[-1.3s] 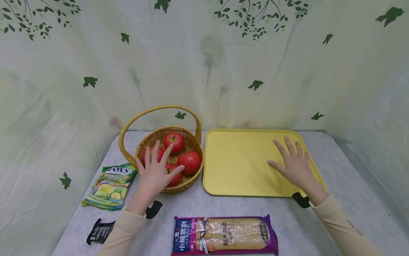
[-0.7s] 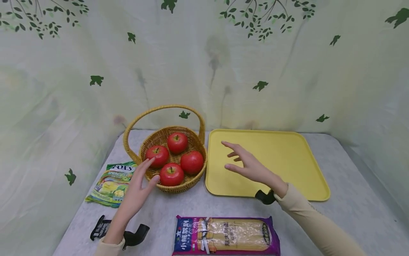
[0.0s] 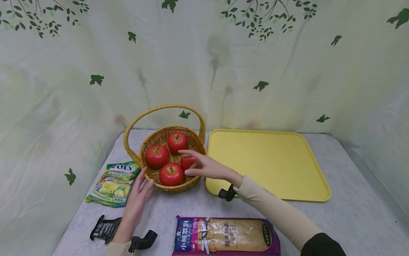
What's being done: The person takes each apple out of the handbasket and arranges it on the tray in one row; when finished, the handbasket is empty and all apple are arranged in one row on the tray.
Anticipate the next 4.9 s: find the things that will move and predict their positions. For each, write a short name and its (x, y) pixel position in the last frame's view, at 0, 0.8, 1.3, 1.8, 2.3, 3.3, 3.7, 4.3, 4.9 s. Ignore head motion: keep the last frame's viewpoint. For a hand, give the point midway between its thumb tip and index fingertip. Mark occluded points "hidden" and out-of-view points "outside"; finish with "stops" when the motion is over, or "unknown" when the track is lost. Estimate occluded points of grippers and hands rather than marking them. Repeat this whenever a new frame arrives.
red apple: (171, 175) (171, 175) (169, 176) (168, 171) (181, 161) (234, 155) (227, 156) stops
right hand: (176, 162) (160, 169) (159, 173) (158, 168) (172, 156) (226, 149) (218, 151) (223, 148) (194, 147)

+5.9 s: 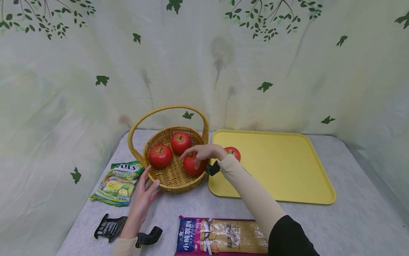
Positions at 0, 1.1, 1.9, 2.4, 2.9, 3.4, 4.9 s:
red apple: (194, 164) (200, 156) (256, 147) (263, 157) (256, 160) stops
right hand: (182, 164) (191, 156) (247, 145) (253, 153) (246, 158) (249, 149) (170, 139)

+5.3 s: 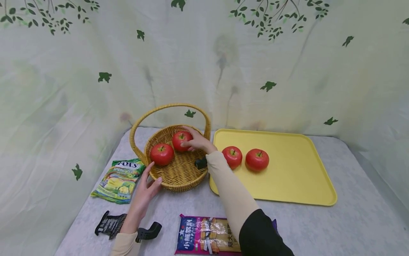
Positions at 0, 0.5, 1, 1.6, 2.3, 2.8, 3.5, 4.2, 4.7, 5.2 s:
red apple: (183, 142) (182, 142) (183, 143) (201, 147) (267, 144) (294, 157) (286, 165) stops
right hand: (176, 135) (175, 140) (174, 139) (194, 144) (261, 140) (288, 152) (279, 160) (277, 152) (229, 159) (187, 159)

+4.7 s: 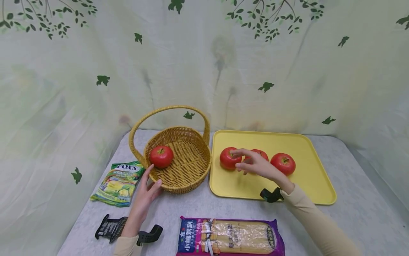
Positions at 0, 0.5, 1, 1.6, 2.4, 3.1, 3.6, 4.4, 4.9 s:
red apple: (162, 156) (162, 156) (162, 156) (162, 156) (160, 156) (176, 146) (201, 148) (272, 151) (309, 157)
right hand: (228, 160) (186, 161) (165, 149) (157, 151) (153, 155) (168, 144) (194, 146) (266, 148) (303, 154)

